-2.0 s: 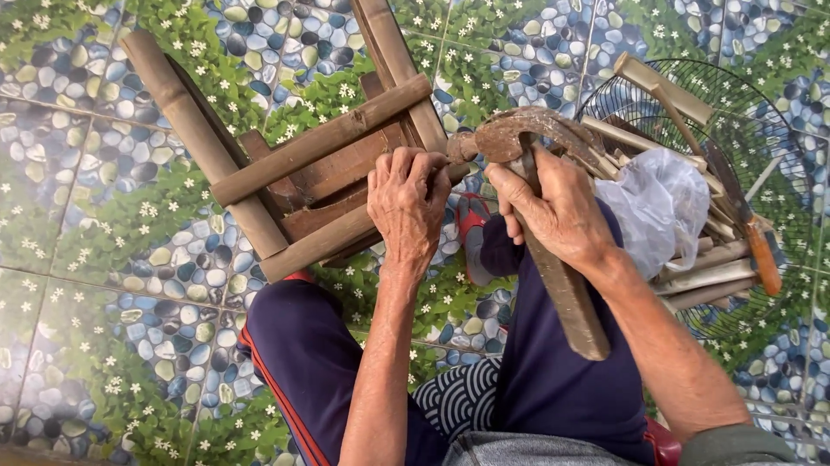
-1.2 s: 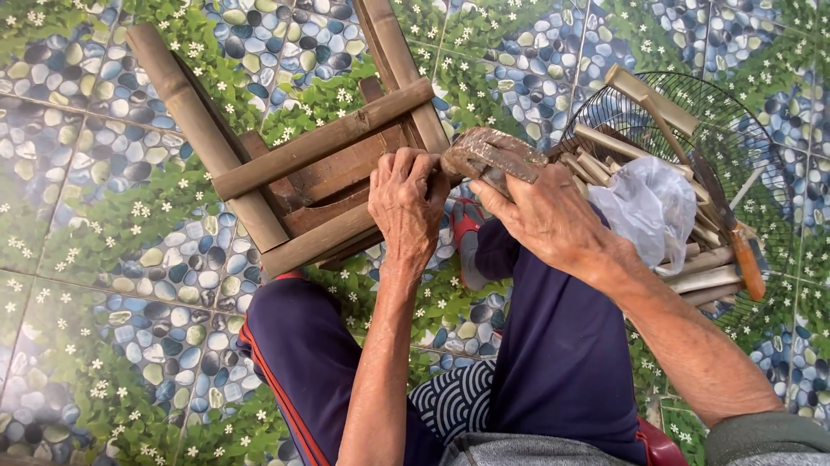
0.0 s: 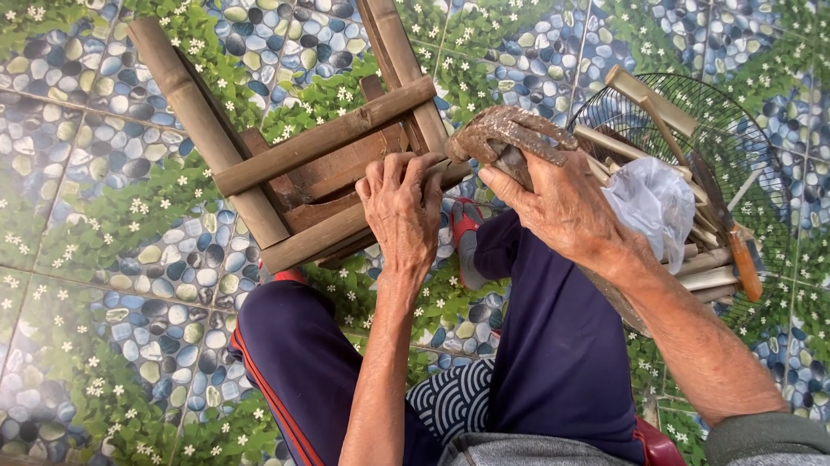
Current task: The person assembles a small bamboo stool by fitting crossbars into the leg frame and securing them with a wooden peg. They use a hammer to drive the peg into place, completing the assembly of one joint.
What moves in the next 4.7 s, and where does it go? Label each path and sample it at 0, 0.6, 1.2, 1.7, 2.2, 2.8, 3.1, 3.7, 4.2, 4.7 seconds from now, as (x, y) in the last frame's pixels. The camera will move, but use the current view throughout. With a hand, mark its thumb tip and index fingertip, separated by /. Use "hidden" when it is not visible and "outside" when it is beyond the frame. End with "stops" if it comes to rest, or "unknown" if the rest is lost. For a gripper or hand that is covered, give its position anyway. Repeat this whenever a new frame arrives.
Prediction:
rusty claw hammer with wooden handle: (542, 179) (535, 177) (532, 176) (557, 169) (516, 172) (529, 162) (536, 167) (532, 154) (532, 152) (515, 149)
left hand: (443, 175)/(438, 162) (449, 168)/(446, 168) (448, 161)/(446, 165) (447, 166)/(446, 165) (444, 165)/(442, 173) (443, 185)/(433, 161) (440, 176)/(427, 151) stops
right hand: (488, 176)/(480, 141) (465, 155)/(493, 169) (471, 165)/(496, 177) (498, 163)/(506, 146) (493, 181)/(470, 156) (484, 168)/(505, 171) (490, 171)/(515, 182) (482, 155)/(491, 145) (483, 156)/(477, 135) (485, 147)/(489, 149)

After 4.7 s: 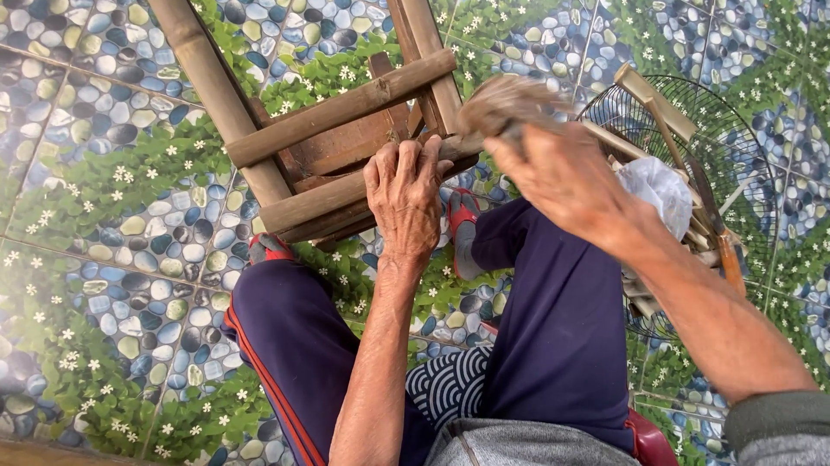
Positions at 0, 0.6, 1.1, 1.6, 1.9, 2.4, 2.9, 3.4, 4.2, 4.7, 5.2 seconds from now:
rusty claw hammer with wooden handle: (532, 136) (545, 124) (569, 112) (584, 92) (540, 114) (556, 91) (560, 93) (556, 99) (571, 244) (563, 239) (569, 230)
bamboo stool frame: (327, 132) (332, 134) (329, 130) (327, 131) (330, 130) (329, 131) (329, 130) (327, 131) (346, 140) (348, 131) (345, 133)
bamboo crossbar: (370, 183) (374, 185) (371, 182) (372, 184) (372, 185) (373, 184) (371, 184) (371, 185) (375, 198) (383, 189) (382, 194)
left hand: (446, 159)/(434, 137) (450, 160)/(434, 144) (446, 160)/(434, 138) (447, 160)/(434, 137) (451, 158)/(436, 141) (444, 160)/(431, 137) (444, 159)/(431, 136) (445, 158)/(431, 135) (445, 177)/(443, 151) (461, 166)/(449, 153) (464, 164)/(447, 150)
right hand: (502, 132)/(505, 135) (502, 131)/(515, 139) (520, 112)/(528, 105) (514, 86)/(512, 80) (503, 123)/(518, 124) (500, 109)/(509, 99) (503, 98)/(498, 80) (488, 114)/(492, 100) (535, 133)/(538, 166) (557, 125)/(542, 152) (538, 127)/(520, 153)

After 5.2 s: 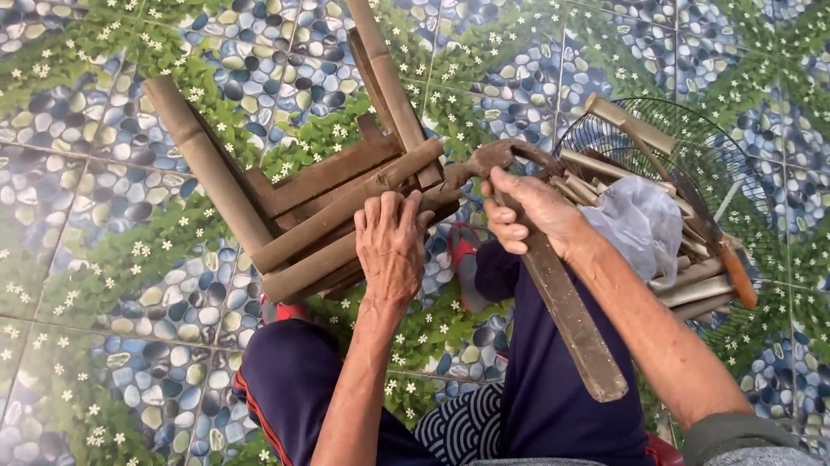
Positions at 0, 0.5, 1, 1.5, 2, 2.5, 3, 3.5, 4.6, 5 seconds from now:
rusty claw hammer with wooden handle: (545, 256) (534, 241) (529, 243) (521, 213) (507, 202) (508, 190) (496, 184) (492, 176) (500, 206) (487, 212)
left hand: (434, 207)/(416, 196) (433, 208)/(421, 195) (436, 200)/(433, 196) (434, 195)/(430, 200) (444, 213)/(430, 198) (439, 208)/(429, 192) (433, 206)/(419, 199) stops
right hand: (501, 163)/(489, 188) (489, 167)/(485, 190) (476, 177)/(482, 201) (467, 188)/(480, 195) (456, 193)/(484, 214) (453, 186)/(466, 188) (460, 198)/(503, 213) (459, 193)/(506, 207) (454, 176)/(470, 160) (441, 189)/(449, 174)

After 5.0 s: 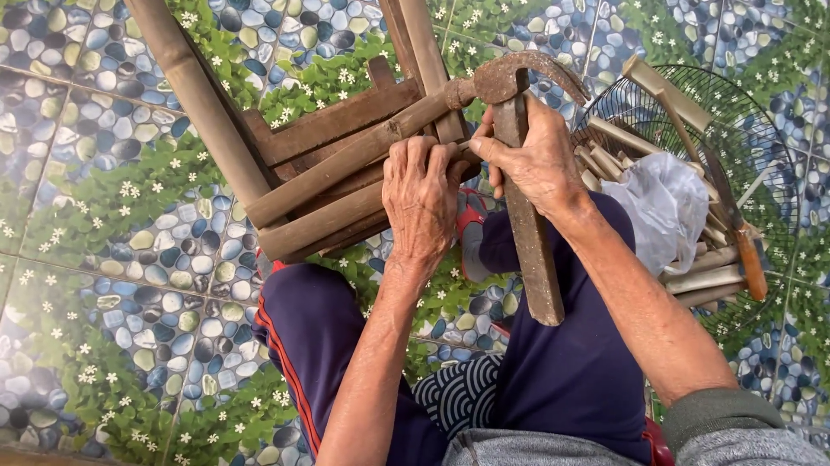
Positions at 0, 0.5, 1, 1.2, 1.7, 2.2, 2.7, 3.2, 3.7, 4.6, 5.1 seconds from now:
rusty claw hammer with wooden handle: (521, 175) (521, 175) (509, 177) (510, 177) (535, 187) (548, 186) (544, 168) (546, 168) (546, 172) (540, 159) (559, 152)
left hand: (458, 162)/(450, 153) (454, 179)/(443, 154) (457, 168)/(452, 158) (458, 159)/(454, 154) (455, 155)/(453, 156) (456, 154)/(452, 158) (457, 153)/(453, 158) (457, 156)/(456, 159) (465, 158)/(455, 155) (455, 148)/(450, 161) (453, 158)/(450, 157)
right hand: (472, 145)/(483, 128) (471, 150)/(484, 127) (458, 150)/(471, 133) (462, 148)/(474, 132) (481, 141)/(491, 144) (489, 149)/(512, 174) (488, 153)/(507, 154) (483, 152)/(510, 166) (484, 158)/(514, 176) (494, 160)/(519, 176) (503, 151)/(496, 138)

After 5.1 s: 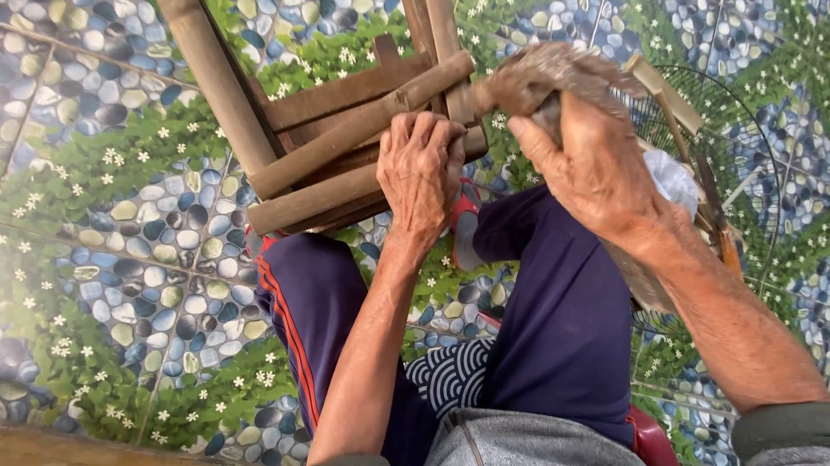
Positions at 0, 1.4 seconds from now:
rusty claw hammer with wooden handle: (571, 136) (548, 141)
right hand: (515, 132)/(508, 119) (509, 144)/(521, 150)

